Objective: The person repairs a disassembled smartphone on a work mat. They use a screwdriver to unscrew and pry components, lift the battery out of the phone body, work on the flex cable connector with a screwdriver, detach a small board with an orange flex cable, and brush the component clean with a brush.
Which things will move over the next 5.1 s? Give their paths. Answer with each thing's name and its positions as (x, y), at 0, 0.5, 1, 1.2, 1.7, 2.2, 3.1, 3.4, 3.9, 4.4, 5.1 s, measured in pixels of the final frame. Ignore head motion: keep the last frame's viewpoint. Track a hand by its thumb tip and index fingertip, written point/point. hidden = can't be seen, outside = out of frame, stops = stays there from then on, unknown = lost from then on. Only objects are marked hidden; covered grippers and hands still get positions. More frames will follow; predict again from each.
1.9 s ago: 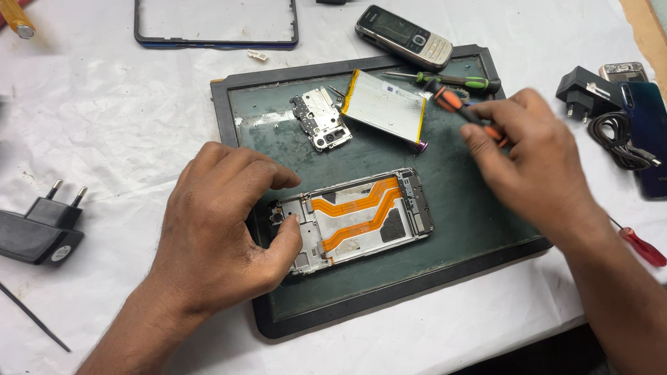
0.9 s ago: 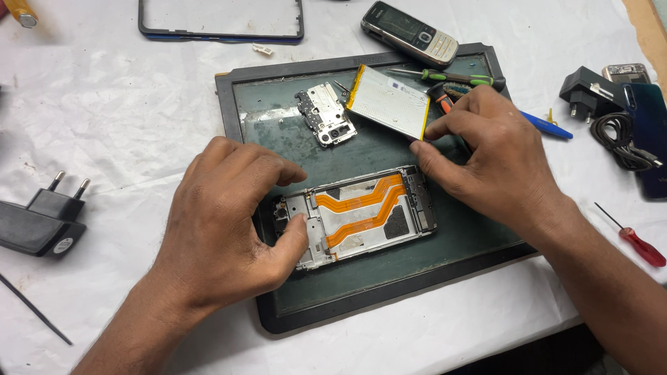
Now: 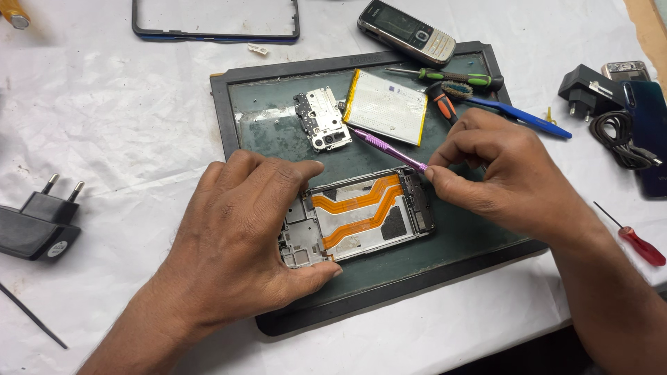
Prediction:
purple screwdriver: (390, 150) (399, 149) (435, 126) (464, 120) (485, 157) (464, 168) (485, 126) (444, 132) (394, 160) (386, 154) (386, 154)
narrow black and silver speaker module: (417, 201) (417, 201) (417, 201) (417, 201) (417, 201) (417, 201) (417, 201) (417, 201) (417, 201) (399, 193) (400, 192)
open phone body with orange flex cables: (350, 218) (350, 218) (350, 218) (350, 218) (327, 218) (324, 224) (318, 224) (316, 226) (318, 225) (331, 227) (334, 227)
left hand: (331, 269)/(315, 172) (329, 271)/(319, 173) (351, 284)/(329, 173) (336, 271)/(332, 176) (314, 268)/(309, 168) (307, 275)/(302, 171) (301, 273)/(300, 171) (298, 272)/(297, 174) (301, 274)/(304, 173) (320, 276)/(322, 176) (323, 275)/(324, 177)
right hand: (435, 180)/(437, 174) (444, 169)/(445, 165) (467, 127)/(465, 115) (504, 106)/(500, 99) (513, 147)/(530, 126) (483, 164)/(501, 145) (528, 109)/(529, 104) (476, 122)/(474, 116) (418, 178)/(421, 161) (387, 208)/(399, 169) (385, 203)/(398, 175)

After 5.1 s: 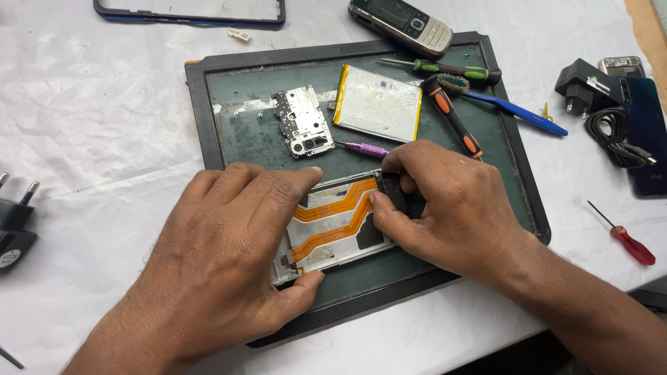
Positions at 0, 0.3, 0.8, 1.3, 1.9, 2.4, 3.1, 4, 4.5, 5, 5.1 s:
orange and black screwdriver: (456, 124) (456, 124) (456, 124) hidden hidden hidden (451, 124) (457, 114) (450, 136) stops
narrow black and silver speaker module: (392, 190) (395, 189) (421, 153) (410, 101) (324, 61) (318, 77) stops
open phone body with orange flex cables: (323, 227) (325, 224) (326, 222) (327, 224) (330, 222) (329, 225) (316, 227) (310, 232) stops
left hand: (311, 276)/(312, 174) (311, 274)/(310, 171) (312, 273)/(313, 169) (314, 269)/(314, 166) (318, 269)/(319, 168) (316, 273)/(315, 169) (306, 283)/(298, 172) (295, 275)/(278, 182) (298, 282)/(282, 185) (299, 287)/(284, 187) (302, 288)/(284, 187)
right hand: (376, 201)/(389, 172) (383, 196)/(397, 168) (412, 161)/(424, 137) (401, 103)/(421, 71) (316, 51)/(331, 21) (331, 59)/(351, 37) (449, 116)/(446, 107) (451, 126)/(460, 132) (433, 159)/(438, 150) (444, 157)/(437, 146) (446, 158)/(438, 144)

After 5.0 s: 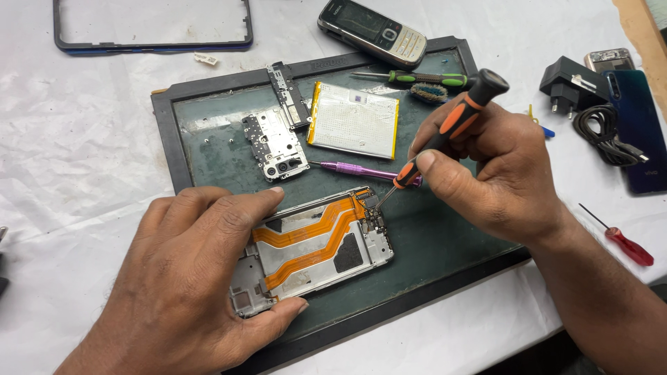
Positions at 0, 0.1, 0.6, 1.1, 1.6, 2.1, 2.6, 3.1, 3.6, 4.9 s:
orange and black screwdriver: (434, 146) (434, 146) (437, 140) (457, 122) (440, 142) (459, 133) (449, 142) (437, 142) (460, 131) (432, 143)
open phone body with orange flex cables: (300, 249) (300, 248) (299, 251) (300, 262) (300, 267) (300, 265) stops
left hand: (291, 303)/(269, 204) (293, 305)/(269, 204) (292, 305)/(268, 204) (300, 316)/(268, 212) (294, 331)/(269, 221) (295, 328)/(270, 221) unknown
right hand: (430, 164)/(423, 153) (432, 165)/(424, 151) (432, 153)/(423, 151) (446, 133)/(442, 137) (434, 154)/(427, 155) (446, 142)/(440, 150) (439, 151)/(433, 148) (428, 153)/(421, 150) (447, 145)/(436, 146) (425, 153)/(414, 153)

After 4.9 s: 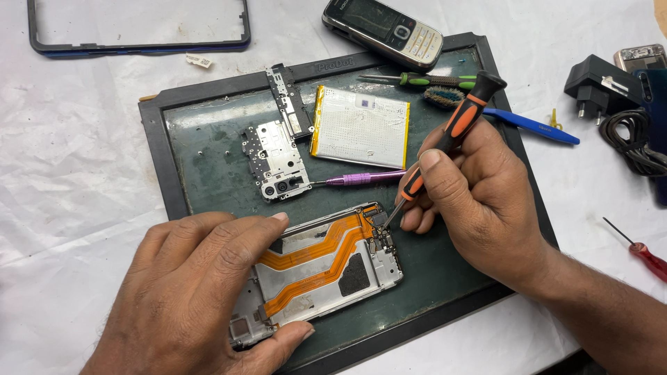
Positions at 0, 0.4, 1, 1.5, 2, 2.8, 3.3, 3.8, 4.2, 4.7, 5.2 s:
orange and black screwdriver: (444, 147) (441, 146) (429, 144) (426, 141) (424, 143) (421, 144) (421, 143) (435, 136) (439, 148) (428, 157) (427, 154)
left hand: (303, 325)/(274, 226) (304, 324)/(277, 229) (318, 326)/(292, 241) (365, 315)/(357, 234) (366, 312)/(358, 243) unknown
right hand: (436, 159)/(423, 157) (433, 157)/(421, 155) (409, 171)/(404, 159) (409, 163)/(403, 152) (407, 170)/(400, 160) (404, 170)/(397, 162) (404, 169)/(397, 160) (416, 163)/(409, 154) (427, 165)/(410, 166) (420, 170)/(406, 182) (421, 165)/(398, 172)

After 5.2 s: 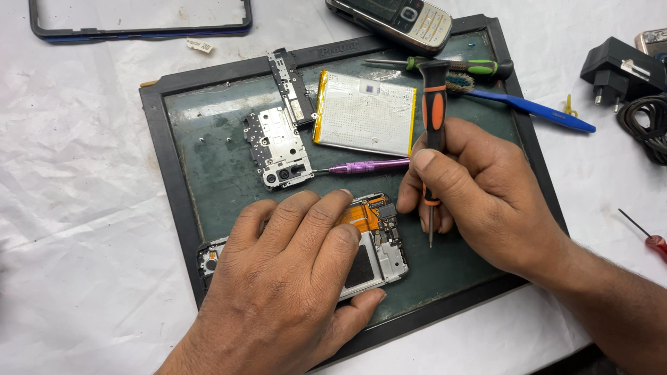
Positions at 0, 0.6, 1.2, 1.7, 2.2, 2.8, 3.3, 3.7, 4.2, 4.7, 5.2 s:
orange and black screwdriver: (435, 144) (436, 145) (444, 144) (437, 138) (438, 131) (434, 131) (410, 147) (439, 127) (433, 132) (450, 126) (407, 200)
left hand: (375, 299)/(345, 233) (378, 298)/(347, 228) (378, 300)/(356, 207) (376, 303)/(369, 228) (376, 303)/(368, 234) (376, 298)/(367, 232) (374, 296)/(366, 229) (382, 297)/(371, 230) (375, 299)/(367, 230) (379, 297)/(370, 230) (374, 295)/(363, 231)
right hand: (428, 155)/(404, 163) (427, 156)/(413, 169) (440, 154)/(419, 169) (426, 153)/(412, 159) (423, 150)/(410, 152) (418, 147)/(405, 152) (402, 162)/(384, 178) (420, 143)/(415, 145) (416, 147)/(409, 152) (437, 139)/(421, 150) (396, 241)/(403, 216)

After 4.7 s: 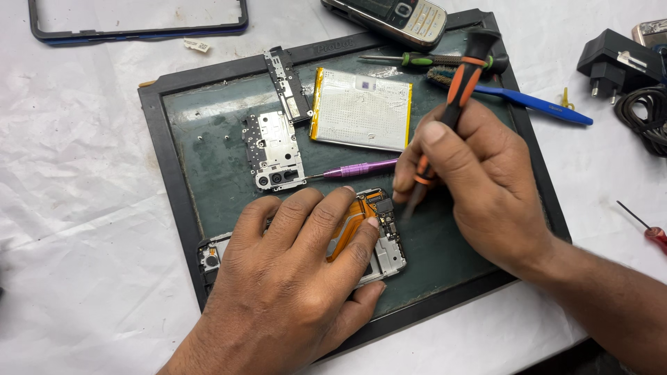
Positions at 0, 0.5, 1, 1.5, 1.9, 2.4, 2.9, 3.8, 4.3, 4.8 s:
orange and black screwdriver: (447, 121) (406, 196) (407, 191) (407, 188) (408, 187) (411, 188) (418, 174) (450, 159) (439, 175) (442, 172)
left hand: (379, 292)/(369, 226) (375, 291)/(362, 227) (378, 289)/(365, 227) (379, 291)/(368, 224) (376, 287)/(365, 223) (380, 290)/(371, 224) (381, 289)/(371, 222) (367, 268)/(350, 186) (354, 252)/(342, 189) (353, 249)/(342, 189)
right hand: (434, 134)/(420, 146) (395, 237)/(402, 212) (400, 227)/(405, 212) (397, 223)/(393, 202) (396, 223)/(390, 199) (397, 213)/(403, 203) (398, 193)/(395, 188) (418, 177)/(407, 170) (414, 195)/(404, 193) (400, 214)/(403, 198)

